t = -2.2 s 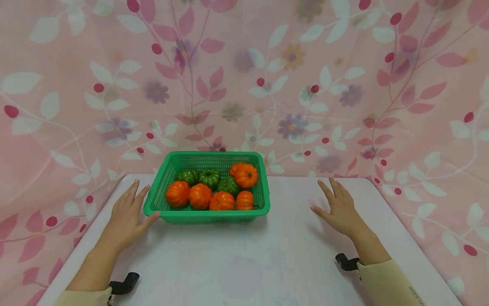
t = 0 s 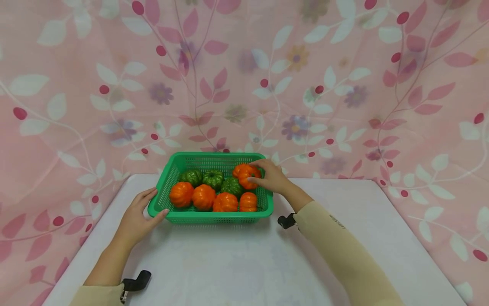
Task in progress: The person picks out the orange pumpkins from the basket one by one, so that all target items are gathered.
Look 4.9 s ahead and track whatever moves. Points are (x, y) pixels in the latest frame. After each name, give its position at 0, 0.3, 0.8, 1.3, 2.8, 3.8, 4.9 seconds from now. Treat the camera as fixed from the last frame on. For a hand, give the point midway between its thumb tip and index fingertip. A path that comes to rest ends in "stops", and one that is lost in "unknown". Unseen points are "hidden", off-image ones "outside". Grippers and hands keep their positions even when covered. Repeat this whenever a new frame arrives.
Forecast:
orange pumpkin: (249, 177) (249, 177) (252, 176) (276, 170) (292, 190) stops
right hand: (246, 172) (247, 172) (250, 169) (276, 165) (292, 182) (291, 185) (251, 191)

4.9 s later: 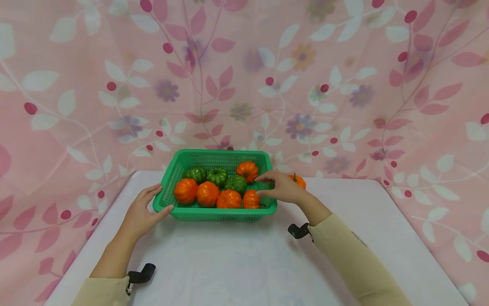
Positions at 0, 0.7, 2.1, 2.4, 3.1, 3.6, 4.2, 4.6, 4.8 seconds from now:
orange pumpkin: (251, 200) (251, 199) (309, 174) (325, 180) (322, 189) (318, 189) stops
right hand: (255, 189) (246, 199) (305, 171) (323, 174) (317, 182) (314, 182) (318, 185) stops

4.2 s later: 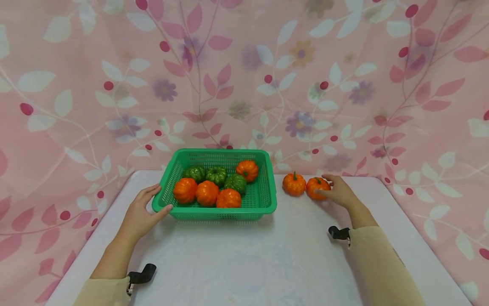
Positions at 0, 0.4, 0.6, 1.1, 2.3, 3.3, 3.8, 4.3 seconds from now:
orange pumpkin: (248, 171) (248, 171) (248, 171) (248, 171) (248, 171) (247, 172) (249, 172) (255, 161)
right hand: (318, 184) (318, 185) (318, 185) (317, 176) (250, 162) (243, 168) (245, 167) (254, 155)

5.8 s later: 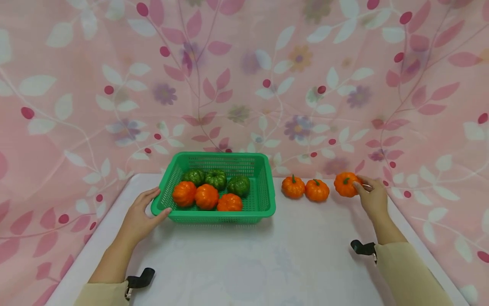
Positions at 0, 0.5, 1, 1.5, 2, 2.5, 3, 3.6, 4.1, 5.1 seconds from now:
right hand: (356, 180) (354, 186) (351, 188) (348, 189) (349, 190) (348, 180) (310, 174) (253, 188) (232, 196) (229, 191)

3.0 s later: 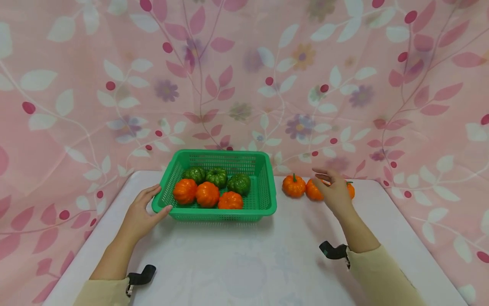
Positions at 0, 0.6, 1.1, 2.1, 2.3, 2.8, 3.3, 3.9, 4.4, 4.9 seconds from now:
orange pumpkin: (231, 201) (231, 201) (230, 202) (232, 196) (239, 189) (274, 183) (301, 194) (315, 203) (311, 204) (308, 205)
right hand: (311, 173) (255, 186) (233, 194) (230, 189) (238, 181) (276, 177) (302, 188) (313, 197) (310, 199) (305, 200)

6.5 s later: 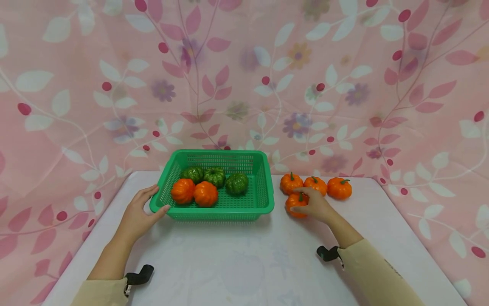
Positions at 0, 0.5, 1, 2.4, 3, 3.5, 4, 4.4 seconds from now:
right hand: (292, 201) (294, 199) (295, 200) (232, 183) (204, 184) (196, 188) (198, 189) (200, 192)

